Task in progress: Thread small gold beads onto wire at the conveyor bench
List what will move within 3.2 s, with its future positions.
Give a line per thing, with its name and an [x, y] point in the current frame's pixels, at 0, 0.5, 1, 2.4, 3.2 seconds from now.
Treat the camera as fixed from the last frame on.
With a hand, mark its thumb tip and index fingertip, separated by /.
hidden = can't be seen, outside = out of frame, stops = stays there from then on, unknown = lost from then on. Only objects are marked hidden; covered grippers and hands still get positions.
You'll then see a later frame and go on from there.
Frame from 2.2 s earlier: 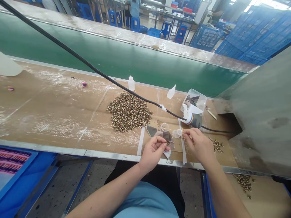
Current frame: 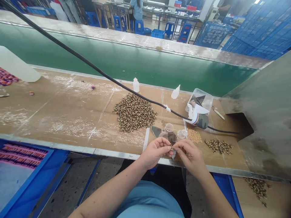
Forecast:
thin metal wire: [173, 147] [172, 145] [174, 145] [182, 146] hidden
left hand: [174, 147]/[168, 146] [173, 146]/[168, 145] [174, 146]/[168, 145] [176, 150]/[172, 144] [130, 148]/[134, 146]
right hand: [177, 147]/[174, 149] [178, 152]/[170, 146] [178, 150]/[174, 146] [189, 149]/[186, 149] [229, 155]/[230, 151]

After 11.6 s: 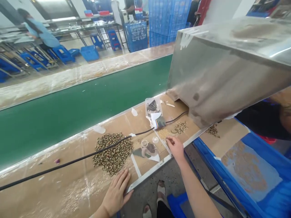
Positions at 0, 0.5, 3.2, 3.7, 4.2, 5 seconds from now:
left hand: [129, 187]/[131, 174] [131, 186]/[132, 171] [130, 190]/[132, 175] [126, 186]/[128, 184] [121, 171]/[123, 170] [121, 171]/[122, 173]
right hand: [168, 140]/[167, 139] [189, 198]/[192, 198] unknown

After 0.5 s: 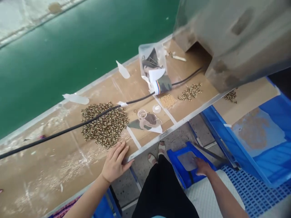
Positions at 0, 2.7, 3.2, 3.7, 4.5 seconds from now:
left hand: [131, 155]/[129, 144] [130, 159]/[130, 146] [123, 159]/[126, 156] [116, 144]/[118, 142] [116, 145]/[118, 146]

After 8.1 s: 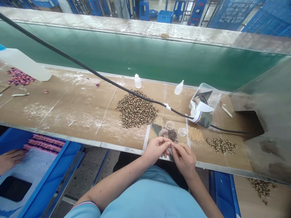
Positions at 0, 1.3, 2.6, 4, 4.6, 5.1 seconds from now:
thin metal wire: hidden [172, 146] [173, 145] [173, 146] [177, 141] [186, 135]
left hand: [173, 142]/[172, 144] [174, 144]/[171, 147] [174, 145]/[171, 147] [172, 146]/[172, 148] [169, 143]/[169, 140] [170, 147]/[168, 146]
right hand: [173, 148]/[170, 145] [175, 148]/[172, 147] [176, 146]/[175, 147] [175, 147]/[173, 148] [183, 142]/[181, 144] [190, 135]/[190, 137]

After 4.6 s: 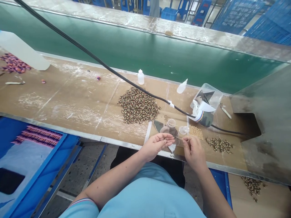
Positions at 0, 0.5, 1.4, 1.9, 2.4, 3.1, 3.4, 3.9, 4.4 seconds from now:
thin metal wire: [179, 139] [188, 133] [186, 130] [186, 131] [172, 143] stops
small gold bead: [175, 139] [171, 143] [171, 142] [170, 142] [170, 144] stops
left hand: [171, 140]/[171, 137] [172, 143]/[169, 143] stops
right hand: [184, 140]/[182, 141] [192, 133]/[191, 135] [192, 129]/[189, 133] [190, 131]/[189, 134] [175, 142]/[174, 146] [174, 143]/[173, 147] stops

